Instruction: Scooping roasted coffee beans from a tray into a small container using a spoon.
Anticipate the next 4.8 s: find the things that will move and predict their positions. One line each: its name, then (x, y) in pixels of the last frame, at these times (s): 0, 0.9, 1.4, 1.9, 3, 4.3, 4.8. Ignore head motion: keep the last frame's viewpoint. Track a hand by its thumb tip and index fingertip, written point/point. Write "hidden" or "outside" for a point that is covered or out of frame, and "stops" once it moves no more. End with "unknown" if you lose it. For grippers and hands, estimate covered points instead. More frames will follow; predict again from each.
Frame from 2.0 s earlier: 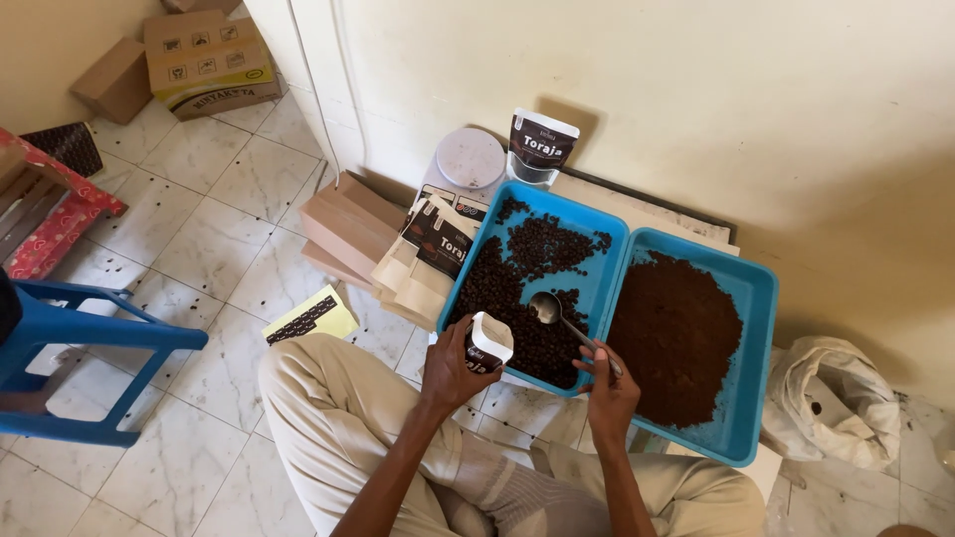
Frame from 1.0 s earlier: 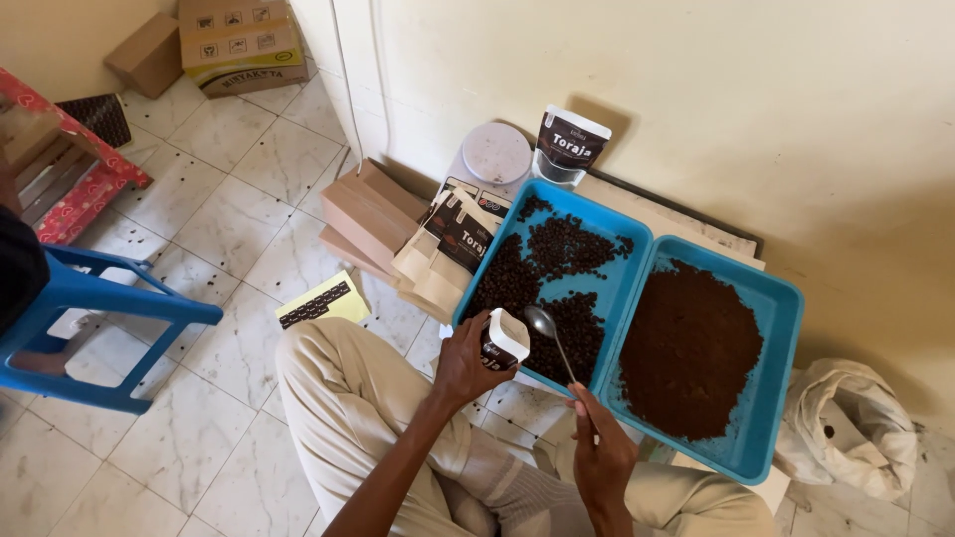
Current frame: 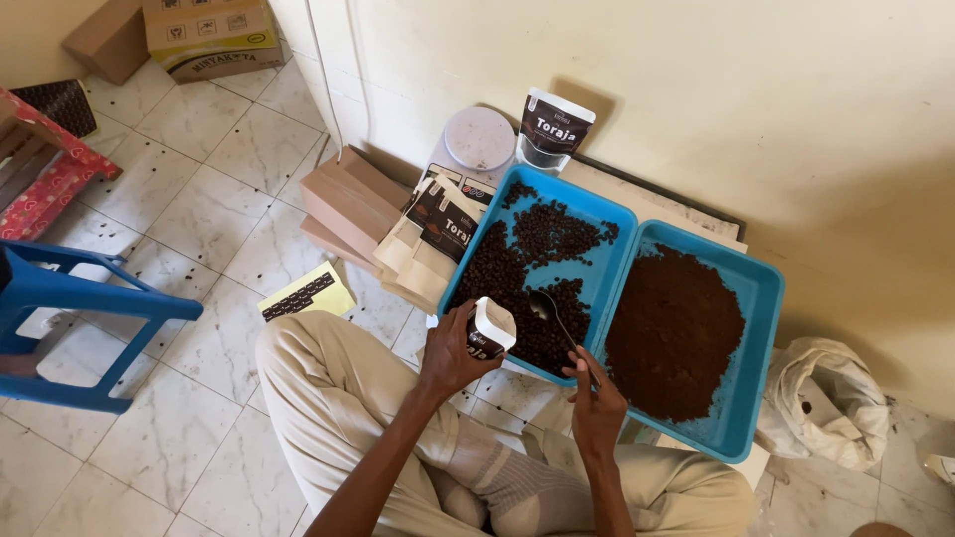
metal spoon: (563, 331) (574, 328) (572, 330) (584, 335) (571, 327) (584, 324) (554, 320)
right hand: (576, 368)/(580, 348) (599, 359)/(598, 343) (597, 361)/(597, 344) (613, 362)/(610, 347) (584, 366)/(590, 346) (610, 350)/(607, 337) (574, 351)/(578, 334)

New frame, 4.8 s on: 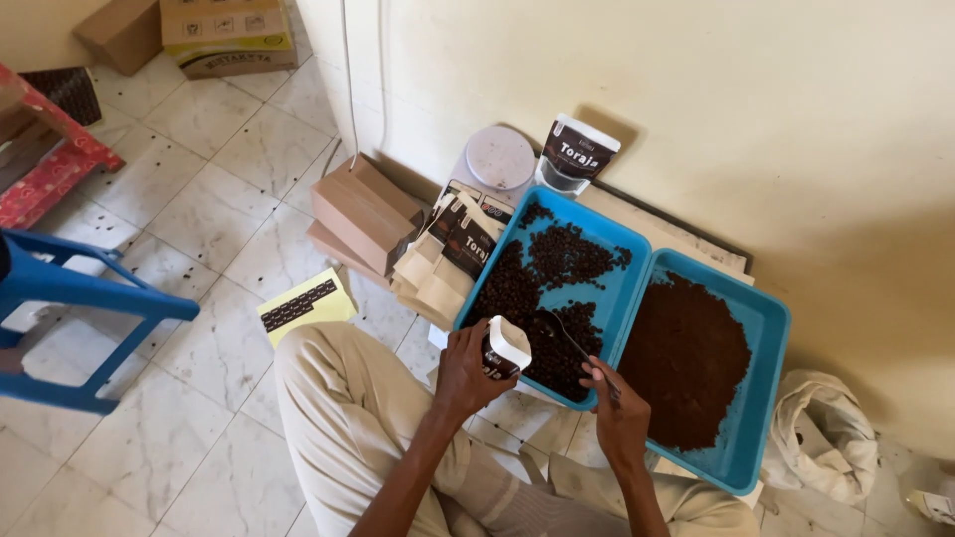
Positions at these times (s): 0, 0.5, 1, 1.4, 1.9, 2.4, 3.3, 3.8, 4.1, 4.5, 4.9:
metal spoon: (573, 343) (572, 339) (582, 347) (609, 355) (595, 363) (580, 369) (582, 362) (583, 366) (596, 365) (581, 359) (583, 359)
right hand: (593, 375)/(595, 358) (604, 366)/(600, 351) (623, 373)/(615, 361) (637, 398)/(639, 380) (602, 406)/(607, 385) (591, 410)/(596, 388) (608, 395)/(607, 378) (620, 394)/(612, 380) (626, 396)/(622, 380) (606, 395)/(605, 376) (608, 387)/(608, 369)

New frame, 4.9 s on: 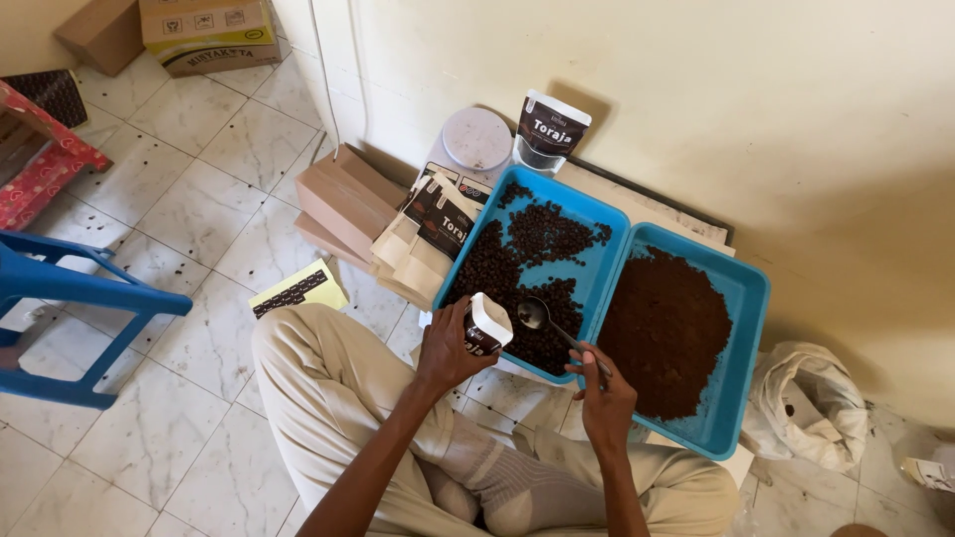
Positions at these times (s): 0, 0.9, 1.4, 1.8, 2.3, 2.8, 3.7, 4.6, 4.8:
metal spoon: (561, 334) (559, 328) (568, 333) (549, 331) (555, 330) (553, 330) (557, 335) (585, 333) (550, 329)
right hand: (585, 360)/(586, 343) (594, 350)/(584, 337) (608, 355)/(598, 344) (578, 369)/(579, 348) (566, 366)/(571, 346) (568, 361)/(570, 342) (583, 362)/(580, 346) (608, 364)/(609, 349) (578, 371)/(581, 351)

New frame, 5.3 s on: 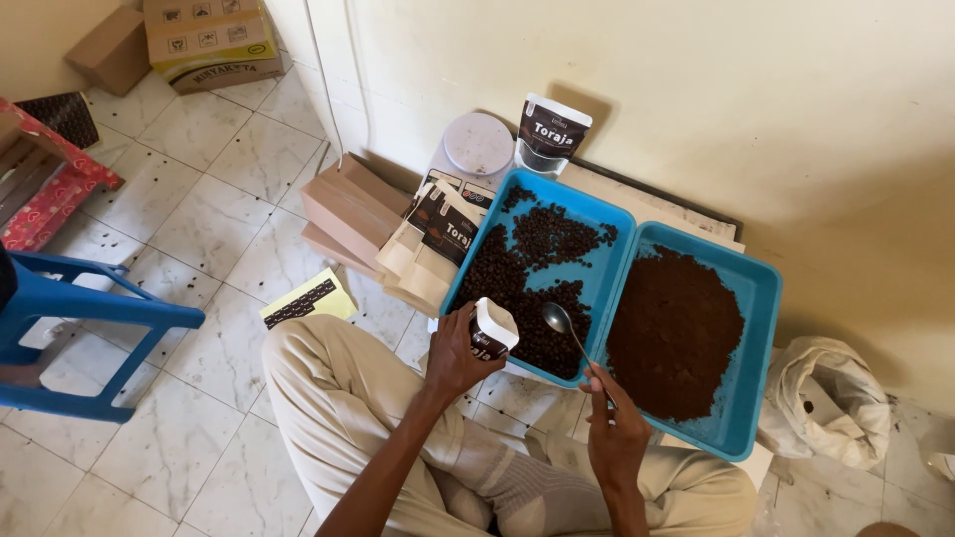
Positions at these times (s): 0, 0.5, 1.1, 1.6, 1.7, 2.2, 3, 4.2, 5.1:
metal spoon: (577, 345) (609, 315) (574, 305) (563, 310) (567, 309) (574, 310) (590, 323) (562, 324) (572, 331)
right hand: (589, 387)/(596, 365) (610, 345)/(618, 326) (588, 328)/(585, 312) (584, 335)/(578, 318) (589, 334)/(583, 317) (601, 332)/(594, 318) (616, 352)/(614, 336) (571, 356)/(575, 337) (604, 355)/(595, 342)

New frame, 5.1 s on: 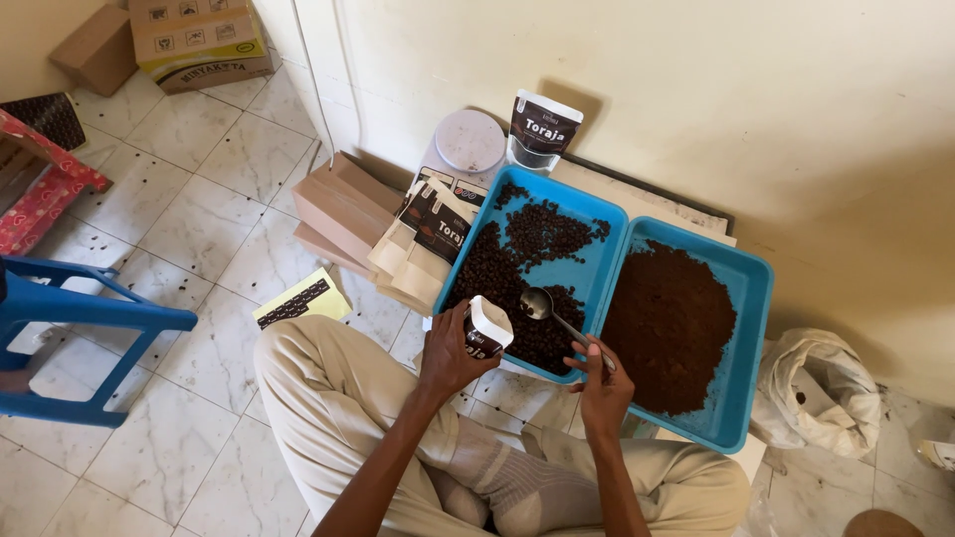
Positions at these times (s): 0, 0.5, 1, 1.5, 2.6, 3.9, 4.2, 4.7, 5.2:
metal spoon: (566, 325) (572, 330) (534, 339) (560, 343) (570, 351) (556, 321) (558, 324) (538, 332) (563, 343)
right hand: (597, 349)/(589, 336) (611, 357)/(604, 344) (559, 380)/(560, 359) (568, 381)/(572, 361) (598, 379)/(596, 364) (587, 342)/(581, 330) (590, 342)/(586, 330) (559, 376)/(562, 355) (570, 380)/(574, 360)

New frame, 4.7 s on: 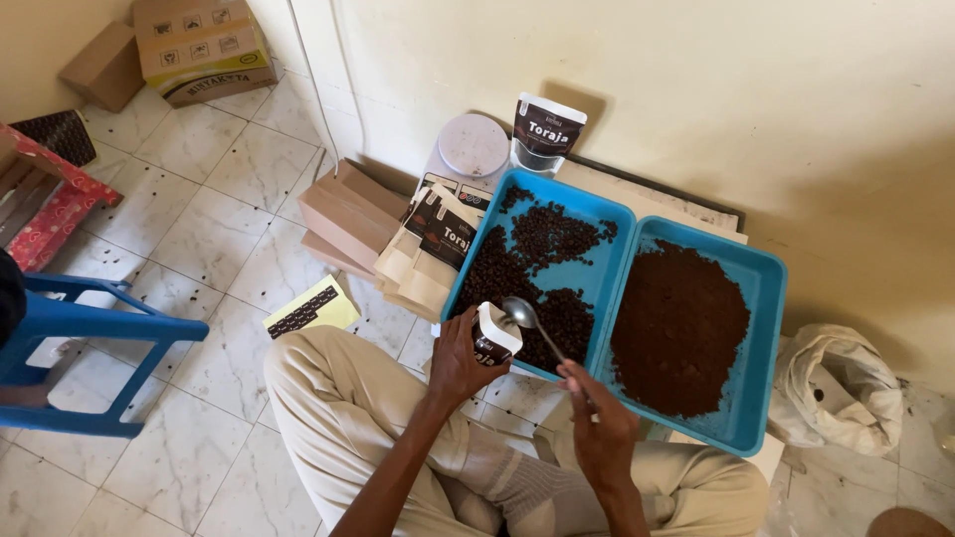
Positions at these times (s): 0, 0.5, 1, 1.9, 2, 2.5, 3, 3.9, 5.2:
small open Toraja coffee pouch: (495, 336) (497, 335) (496, 335) (496, 336) (496, 336) (496, 334) (495, 333) (495, 335) (484, 383)
metal spoon: (548, 340) (574, 350) (563, 344) (574, 345) (574, 346) (582, 341) (573, 341) (576, 340) (597, 341)
left hand: (506, 362)/(475, 307) (508, 363)/(476, 307) (508, 363)/(476, 308) (508, 363)/(476, 308) (507, 362)/(476, 308) (506, 361)/(476, 306) (507, 361)/(476, 306) (507, 362)/(477, 306) (512, 403)/(469, 337)
right hand: (571, 384)/(574, 362) (582, 387)/(586, 367) (574, 386)/(578, 365) (604, 375)/(602, 359) (606, 373)/(602, 358) (611, 372)/(608, 356) (598, 370)/(595, 353) (602, 367)/(600, 351) (629, 377)/(628, 362)

